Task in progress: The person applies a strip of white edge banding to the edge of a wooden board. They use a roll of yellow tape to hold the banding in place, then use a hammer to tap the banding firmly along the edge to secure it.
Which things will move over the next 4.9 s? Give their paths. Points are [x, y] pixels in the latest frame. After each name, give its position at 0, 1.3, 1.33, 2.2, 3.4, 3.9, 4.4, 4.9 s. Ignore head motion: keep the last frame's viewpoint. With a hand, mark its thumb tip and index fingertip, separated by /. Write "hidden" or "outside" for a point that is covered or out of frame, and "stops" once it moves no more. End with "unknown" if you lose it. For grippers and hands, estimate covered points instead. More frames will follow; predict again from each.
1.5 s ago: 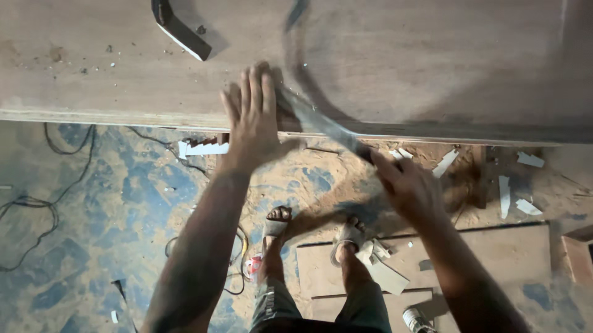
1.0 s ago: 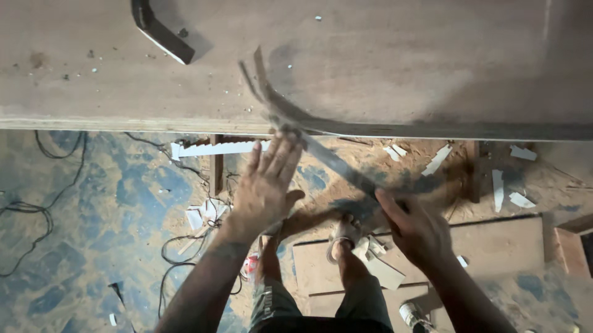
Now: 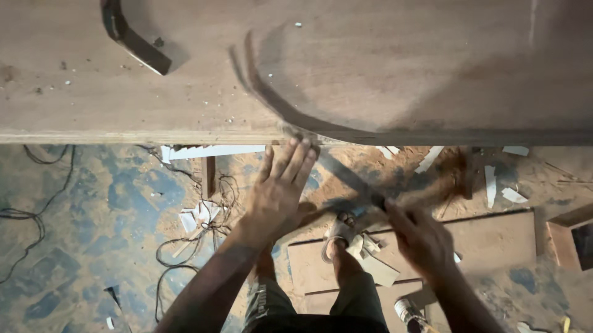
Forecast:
flat metal hand file: [343, 172] [419, 176] [419, 172] [457, 169] [514, 150] [543, 166] [568, 177] [592, 172]
left hand: [321, 203]/[315, 138] [394, 208]/[387, 145] [396, 204]/[390, 142] [446, 205]/[441, 140] [497, 183]/[490, 122] [535, 195]/[539, 130] [562, 200]/[562, 143] [584, 207]/[586, 145]
right hand: [391, 209]/[384, 194] [462, 213]/[458, 196] [464, 209]/[459, 193] [501, 213]/[494, 198] [558, 205]/[555, 183] [583, 215]/[578, 194] outside outside

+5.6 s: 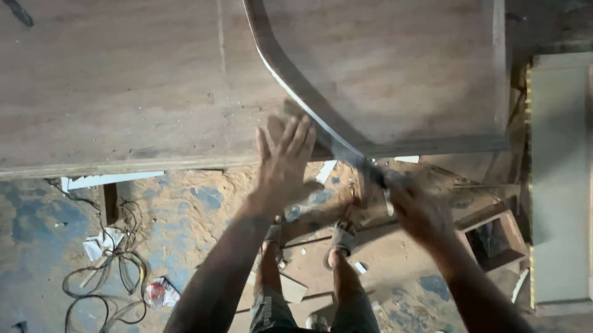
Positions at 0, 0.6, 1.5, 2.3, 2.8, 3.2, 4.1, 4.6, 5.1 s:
flat metal hand file: [345, 153] [380, 183] [421, 176] [410, 150] [412, 162] [408, 158] [455, 168] [452, 153] [471, 178]
long white edge banding strip: [280, 74] [280, 74] [280, 74] outside outside [481, 78] stops
left hand: [324, 190]/[312, 132] [365, 203]/[354, 147] [407, 204]/[398, 145] outside outside [459, 49]/[467, 22] [437, 189]/[416, 135] [435, 184]/[412, 123] [449, 199]/[420, 139]
right hand: [394, 201]/[389, 184] [424, 224]/[419, 202] [463, 214]/[459, 194] [452, 211]/[454, 187] [446, 214]/[448, 189] [450, 212]/[450, 186] [511, 216]/[505, 200] [509, 202]/[501, 186] [520, 213]/[516, 197]

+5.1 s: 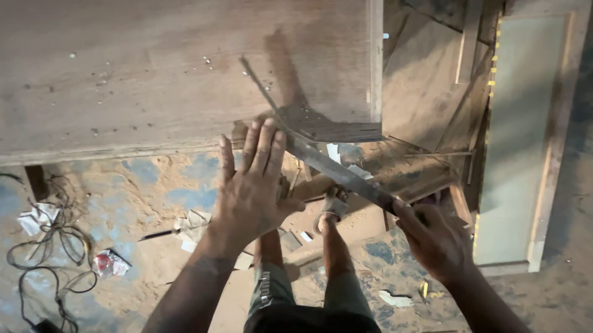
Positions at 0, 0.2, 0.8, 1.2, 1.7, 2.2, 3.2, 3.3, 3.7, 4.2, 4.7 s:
flat metal hand file: [339, 173] [342, 135] [357, 148] [355, 142] [452, 144] [454, 234] [346, 143] [368, 109] [353, 146] [418, 197] [419, 216]
short bent edge banding strip: [283, 118] [283, 118] [283, 118] [283, 118] [325, 76] [543, 66] hidden hidden hidden hidden hidden
left hand: [309, 199]/[274, 126] [314, 178]/[269, 99] [336, 187]/[288, 112] [335, 177]/[284, 102] [321, 160]/[266, 96] [359, 136]/[368, 110] [331, 173]/[329, 92] [344, 150]/[347, 65] [345, 177]/[343, 88] [224, 168]/[161, 122] [315, 150]/[316, 143]
right hand: [396, 211]/[391, 193] [403, 187]/[398, 171] [421, 197]/[414, 179] [417, 186]/[414, 160] [455, 212]/[469, 194] [418, 279]/[424, 269] [352, 219]/[362, 189] [362, 202]/[375, 172] [353, 217]/[363, 188] [407, 250]/[415, 222] [414, 263]/[420, 239]

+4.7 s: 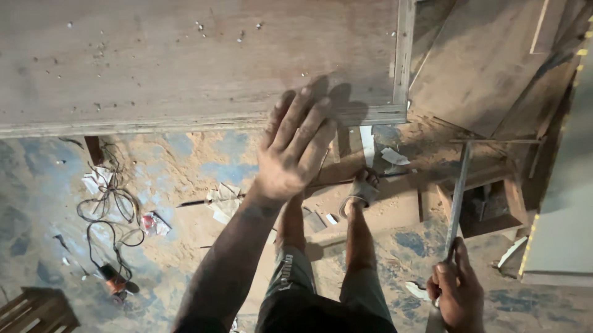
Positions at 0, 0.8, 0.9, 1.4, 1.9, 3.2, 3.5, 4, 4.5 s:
flat metal hand file: [456, 213] [436, 213] [435, 212] [426, 209] [421, 206] [381, 213] [369, 219] [380, 234] [416, 212]
left hand: [326, 131]/[326, 123] [334, 123]/[330, 129] [336, 122]/[330, 131] [335, 122]/[333, 126] [327, 147]/[315, 123] [160, 139]/[115, 123] [218, 142]/[194, 113] [351, 164]/[315, 111] [399, 116]/[393, 70]
right hand: [442, 266]/[455, 240] [428, 262]/[439, 240] [426, 260]/[437, 238] [423, 258]/[432, 236] [414, 250]/[424, 229] [384, 249]/[389, 227] [372, 253]/[378, 232] [378, 258]/[386, 238] [410, 258]/[403, 239]

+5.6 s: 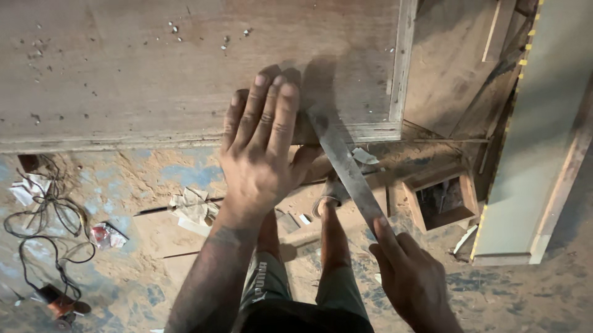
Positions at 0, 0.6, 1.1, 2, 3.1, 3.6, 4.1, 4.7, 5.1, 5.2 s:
flat metal hand file: [350, 174] [358, 157] [367, 105] [383, 77] [386, 212] [382, 210] [386, 214] [375, 166] [370, 88] [371, 88]
left hand: [320, 136]/[286, 85] [329, 136]/[283, 84] [330, 138]/[285, 84] [328, 139]/[286, 88] [328, 127]/[331, 139] [328, 130]/[330, 134] [323, 137]/[318, 134] [321, 137]/[321, 132] [310, 137]/[321, 135] [310, 139]/[321, 134]
right hand: [371, 250]/[378, 215] [379, 229]/[387, 195] [391, 196]/[396, 170] [399, 181]/[414, 148] [388, 248]/[386, 230] [383, 250]/[385, 229] [385, 258]/[390, 237] [393, 253]/[409, 220] [385, 197]/[401, 159] [382, 198]/[400, 159]

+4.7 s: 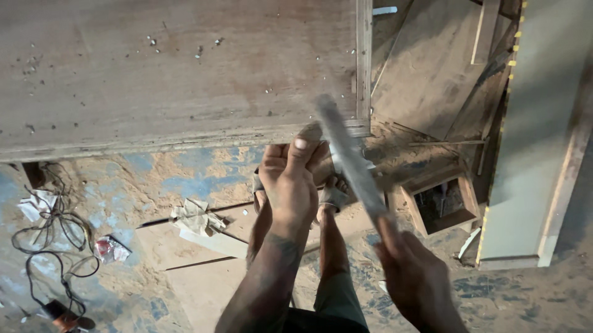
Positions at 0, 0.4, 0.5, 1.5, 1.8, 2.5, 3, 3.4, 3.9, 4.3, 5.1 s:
flat metal hand file: [356, 166] [343, 91] [343, 91] [387, 176] [372, 166] [383, 170] [373, 152] [365, 157] [335, 108] [341, 162] [318, 120]
left hand: [298, 139]/[300, 135] [287, 140]/[300, 138] [287, 142]/[300, 138] [351, 147]/[338, 114] [358, 126]/[345, 101] [363, 126]/[345, 92] [362, 128]/[344, 95] [362, 128]/[343, 94] [356, 133]/[335, 99] stops
right hand: [377, 251]/[389, 217] [364, 195]/[375, 158] [361, 196]/[373, 157] [392, 241]/[379, 226] [379, 236]/[377, 201] [376, 233]/[378, 203] [367, 211]/[367, 186] [374, 224]/[362, 192] [348, 183]/[345, 153] [352, 215]/[352, 188] [331, 188]/[329, 160]

